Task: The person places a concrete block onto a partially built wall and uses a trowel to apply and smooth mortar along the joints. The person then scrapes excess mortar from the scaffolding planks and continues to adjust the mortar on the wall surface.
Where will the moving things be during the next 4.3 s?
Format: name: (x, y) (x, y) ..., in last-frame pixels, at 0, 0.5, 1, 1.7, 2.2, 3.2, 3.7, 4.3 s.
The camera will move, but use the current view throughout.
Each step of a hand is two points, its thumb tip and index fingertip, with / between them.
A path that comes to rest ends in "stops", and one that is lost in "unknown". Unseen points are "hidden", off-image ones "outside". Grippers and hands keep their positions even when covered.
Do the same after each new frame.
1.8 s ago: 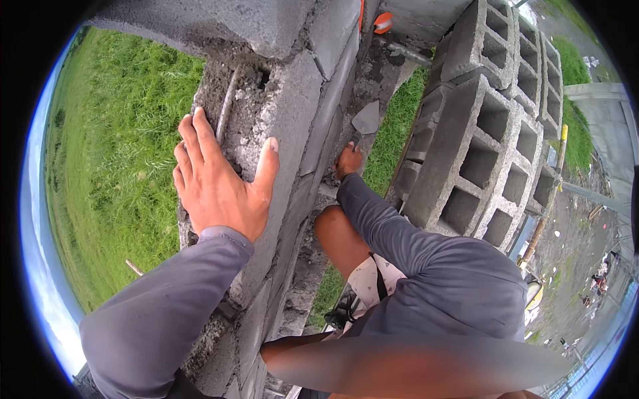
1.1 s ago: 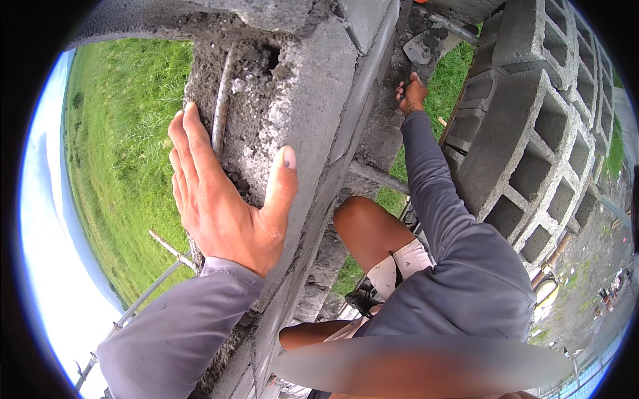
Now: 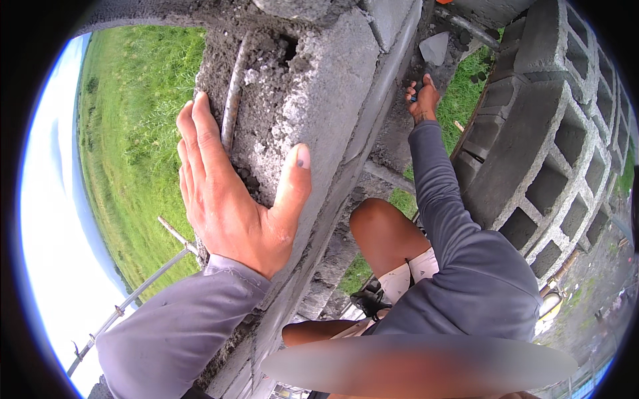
steel trowel with dark handle: (431, 57) (437, 44) (439, 51) (462, 29) (449, 39) (466, 34) stops
left hand: (299, 157)/(197, 94) (301, 155)/(198, 97) (297, 153)/(200, 94) (296, 158)/(196, 97) (294, 160)/(196, 95) (301, 152)/(197, 96) (298, 155)/(195, 99) (291, 139)/(200, 96)
right hand: (427, 79)/(423, 78) (438, 57)/(435, 57) (439, 65)/(437, 62) (478, 29)/(469, 26) (425, 58)/(433, 59) (446, 57)/(457, 55) (468, 20)/(473, 15) (444, 42)/(459, 41)

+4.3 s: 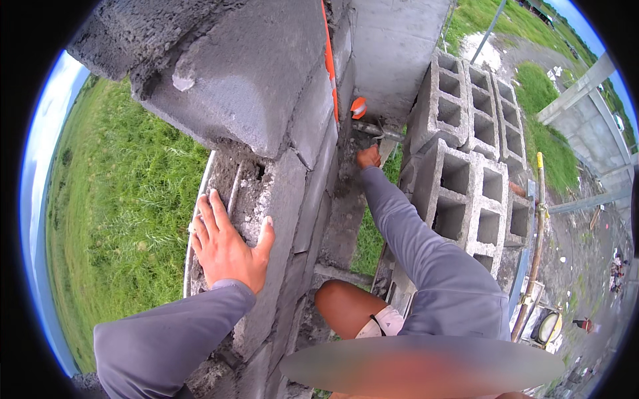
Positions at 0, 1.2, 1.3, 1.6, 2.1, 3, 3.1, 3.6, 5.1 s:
steel trowel with dark handle: (373, 139) (363, 138) (365, 138) (372, 140) (382, 143) (379, 130) (379, 128) (377, 121) (369, 119)
right hand: (360, 151)/(372, 146) (366, 151)/(373, 143) (365, 151)/(373, 143) (363, 151)/(371, 154) (382, 159)/(391, 156) (395, 117)/(395, 114) (391, 114)/(392, 110) (381, 112)/(381, 105) (378, 126)/(381, 119)

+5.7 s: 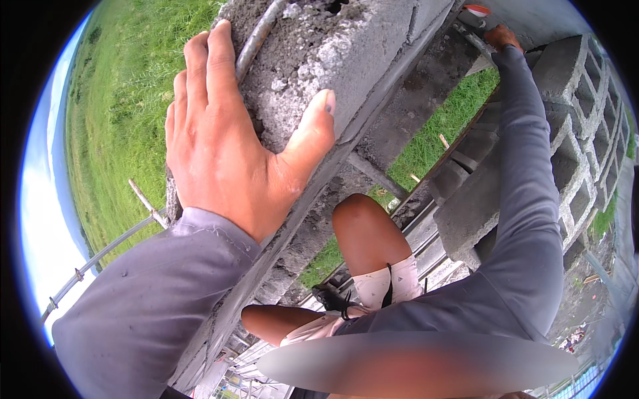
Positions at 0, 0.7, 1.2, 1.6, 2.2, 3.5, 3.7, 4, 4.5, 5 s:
steel trowel with dark handle: (478, 26) (492, 43) (461, 53) (435, 64) (448, 51) (442, 66) (442, 76) (430, 92) (411, 126) (394, 146)
left hand: (320, 103)/(228, 18) (314, 99)/(223, 19) (317, 98)/(218, 22) (318, 93)/(210, 19) (315, 100)/(215, 28) (316, 88)/(217, 13) (314, 81)/(204, 20) (305, 68)/(178, 22) (318, 272)/(320, 254) (308, 261)/(309, 252)
right hand: (486, 34)/(493, 31) (499, 49)/(502, 44) (474, 41)/(479, 29) (418, 76)/(414, 77) (448, 63)/(439, 71) (432, 79)/(421, 86) (435, 90)/(426, 99) (408, 102)/(400, 108) (402, 148)/(402, 152) (383, 172)/(390, 171)

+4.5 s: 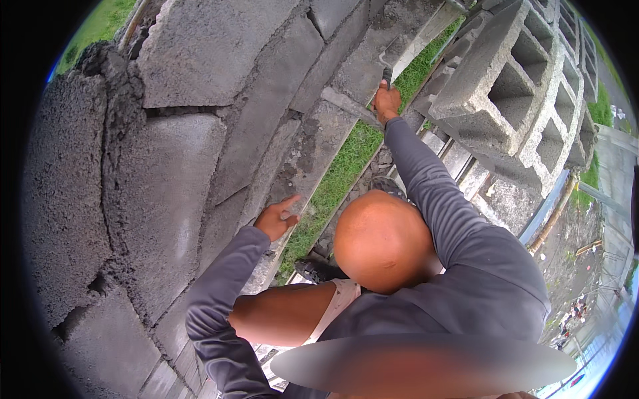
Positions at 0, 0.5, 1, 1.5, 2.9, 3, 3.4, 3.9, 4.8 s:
steel trowel with dark handle: (385, 58) (371, 74) (378, 90) (381, 86) (394, 52) (395, 60) (389, 53) (387, 54) (356, 65)
left hand: (298, 222)/(299, 201) (287, 234)/(288, 226) (310, 187)/(312, 182) (310, 184)/(317, 195) (321, 206)/(324, 204) (320, 205)/(323, 204) (321, 204)/(323, 202) (321, 206)/(324, 203) (320, 201)/(323, 198)
right hand: (380, 79)/(380, 88) (362, 102)/(370, 105) (369, 121)/(373, 124) (367, 121)/(375, 119) (390, 60)/(383, 62) (386, 66)/(380, 68) (385, 66)/(377, 68) (374, 69)/(373, 72) (354, 94)/(359, 93)

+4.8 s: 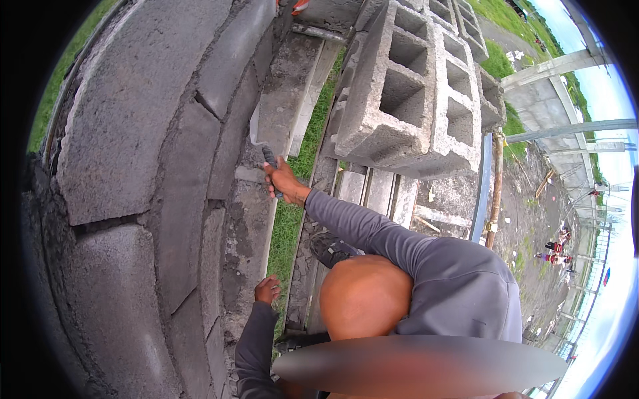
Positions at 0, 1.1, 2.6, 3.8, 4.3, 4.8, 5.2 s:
steel trowel with dark handle: (258, 135) (256, 127) (270, 86) (279, 85) (299, 106) (284, 161) (289, 163)
left hand: (272, 279)/(275, 275) (279, 282)/(280, 279) (277, 292)/(279, 287) (277, 290)/(280, 287) (276, 288)/(278, 283) (279, 282)/(280, 277) (282, 284)/(283, 279)
right hand: (264, 165)/(269, 162) (264, 154)/(266, 154) (279, 105)/(284, 104) (285, 105)/(283, 113) (292, 122)/(289, 130) (288, 184)/(290, 188) (331, 184)/(318, 167)

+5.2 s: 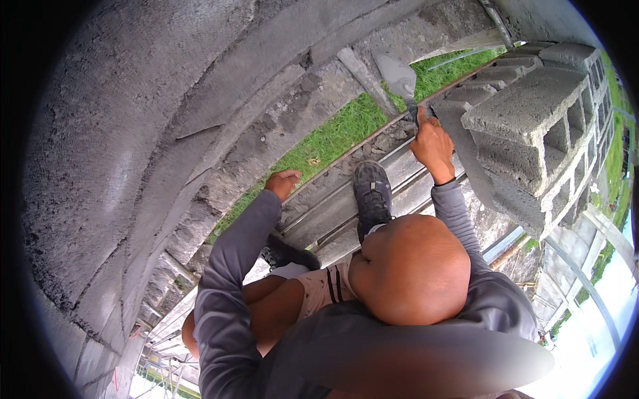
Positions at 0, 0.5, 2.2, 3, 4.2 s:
steel trowel with dark handle: (401, 85) (384, 69) (395, 66) (308, 120) (312, 94)
left hand: (297, 178)/(300, 174) (303, 177)/(306, 173) (305, 179)/(307, 175) (316, 173)/(317, 152) (314, 136)/(301, 131)
right hand: (421, 134)/(422, 110) (401, 115)/(406, 97) (396, 79)/(385, 81) (313, 136)/(305, 147) (334, 176)/(331, 171)

